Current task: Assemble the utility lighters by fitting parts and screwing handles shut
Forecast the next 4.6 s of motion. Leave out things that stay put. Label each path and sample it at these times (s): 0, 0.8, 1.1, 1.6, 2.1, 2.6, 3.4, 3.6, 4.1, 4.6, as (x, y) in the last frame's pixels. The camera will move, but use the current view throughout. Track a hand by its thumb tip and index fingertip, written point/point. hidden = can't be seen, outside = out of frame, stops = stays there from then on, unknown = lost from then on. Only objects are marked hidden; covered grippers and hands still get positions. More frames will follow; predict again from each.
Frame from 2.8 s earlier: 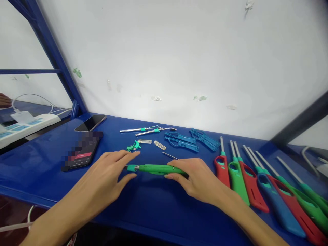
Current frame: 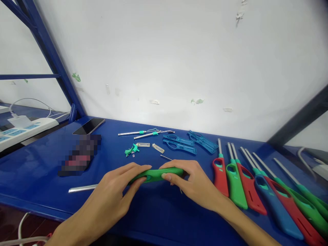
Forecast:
small purple-handled screwdriver: (171, 160) (171, 160) (180, 163) (179, 159) (177, 159) (176, 160) (177, 153) (179, 151) (177, 167) (174, 166)
tiny screw: hidden hidden hidden hidden (129, 157) (131, 158) (135, 159) (136, 159) (136, 159) hidden
left hand: (146, 176)/(154, 167) (146, 181)/(152, 166) (145, 183)/(153, 171) (127, 161)/(126, 157) (127, 162)/(125, 157) (127, 164)/(126, 161) (131, 162)/(129, 160) (132, 161)/(134, 159) (133, 160)/(137, 162) (136, 160)/(135, 159)
right hand: (162, 175)/(159, 174) (164, 176)/(163, 165) (176, 156)/(178, 159) (178, 161)/(180, 160) (176, 160)/(178, 161) (176, 161)/(178, 162) (178, 154)/(178, 158) (179, 152)/(176, 154) (167, 184)/(172, 176) (172, 180)/(169, 174)

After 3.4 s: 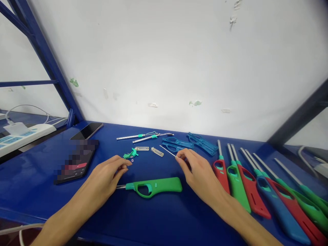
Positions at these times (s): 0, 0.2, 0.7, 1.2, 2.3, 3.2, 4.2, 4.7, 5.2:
small purple-handled screwdriver: (176, 157) (178, 155) (177, 171) (173, 171) (174, 173) (175, 173) (177, 169) (180, 169) (200, 169)
tiny screw: (133, 164) (135, 164) (135, 164) hidden (144, 173) (147, 177) (147, 178) (150, 179) (176, 182)
left hand: (129, 168)/(128, 165) (131, 166)/(132, 164) (131, 166)/(136, 167) (135, 166)/(134, 165) (145, 172)/(141, 172) (143, 178)/(146, 179) (147, 179)/(147, 177) (150, 181)/(151, 178) (175, 184)/(179, 178)
right hand: (178, 158)/(177, 161) (178, 155)/(175, 158) (167, 189)/(172, 181) (173, 185)/(169, 179) (166, 177)/(172, 176) (168, 174)/(177, 172) (176, 166)/(174, 171) (176, 167)/(178, 161) (187, 166)/(190, 150)

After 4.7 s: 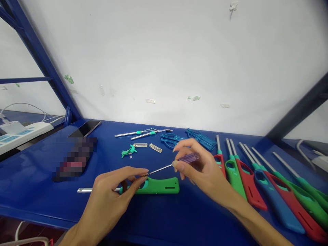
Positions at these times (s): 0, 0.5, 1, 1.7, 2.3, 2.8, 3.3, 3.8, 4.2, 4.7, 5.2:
green utility lighter: (143, 187) (143, 187) (158, 184) (150, 185) (148, 186) stops
small purple-handled screwdriver: (176, 163) (194, 163) (192, 161) (188, 163) (183, 164) (184, 165) (179, 164) stops
tiny screw: (148, 174) (175, 177) hidden hidden hidden hidden hidden hidden hidden hidden hidden
left hand: (147, 177)/(148, 174) (173, 178)/(176, 173) (175, 179)/(174, 178) (162, 193)/(166, 178) (154, 192)/(160, 178) (153, 190)/(160, 178) stops
right hand: (173, 162)/(175, 156) (183, 160)/(186, 144) (175, 163)/(169, 150) (178, 158)/(167, 152) (178, 158)/(168, 155) (178, 160)/(173, 155) (179, 159)/(169, 157) (176, 161)/(169, 154) (181, 156)/(168, 154) (176, 161)/(170, 156) (180, 157)/(168, 155)

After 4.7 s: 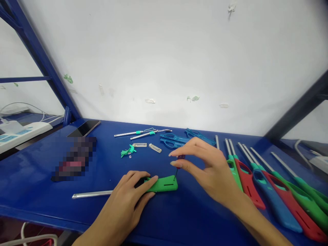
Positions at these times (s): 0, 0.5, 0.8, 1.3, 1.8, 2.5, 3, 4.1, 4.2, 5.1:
green utility lighter: (147, 184) (146, 184) (147, 184) (147, 184) (148, 183) (148, 184) (149, 189) (160, 152) (162, 150) (164, 145)
small purple-handled screwdriver: (178, 165) (176, 163) (177, 162) (178, 164) (183, 160) (174, 159) stops
left hand: (151, 188)/(160, 176) (150, 189)/(159, 177) (150, 188)/(159, 176) (150, 189)/(160, 176) (151, 190)/(159, 175) (148, 190)/(159, 174) (152, 191)/(158, 170) (137, 183)/(148, 170) (138, 184)/(148, 172) (140, 184)/(150, 176)
right hand: (174, 161)/(169, 155) (178, 156)/(167, 155) (178, 154)/(168, 151) (176, 158)/(170, 155) (179, 151)/(184, 152) (177, 161)/(180, 159) (160, 204)/(156, 186) (166, 167)/(163, 144) (166, 165)/(164, 144) (167, 162)/(168, 137)

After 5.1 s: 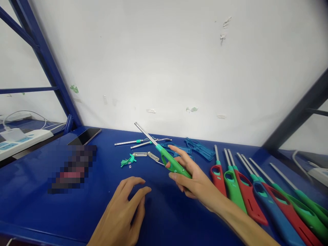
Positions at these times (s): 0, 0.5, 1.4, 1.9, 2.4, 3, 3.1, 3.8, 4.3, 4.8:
green utility lighter: (166, 156) (154, 176) (146, 191) (150, 197) (151, 198) (152, 198) (152, 199) (145, 188) (144, 185) (153, 152)
left hand: (141, 196)/(151, 188) (136, 194)/(142, 176) (139, 195)/(145, 183) (141, 197)/(150, 189) (145, 199)/(153, 191) (145, 199)/(153, 191) (145, 200)/(154, 191) (137, 192)/(144, 188) (134, 191)/(141, 196) (135, 194)/(146, 189)
right hand: (168, 173)/(169, 147) (165, 192)/(153, 174) (161, 197)/(152, 188) (163, 197)/(148, 192) (169, 194)/(154, 199) (174, 196)/(158, 201) (174, 197)/(158, 201) (161, 200)/(153, 179) (163, 192)/(156, 187) (175, 165)/(170, 156)

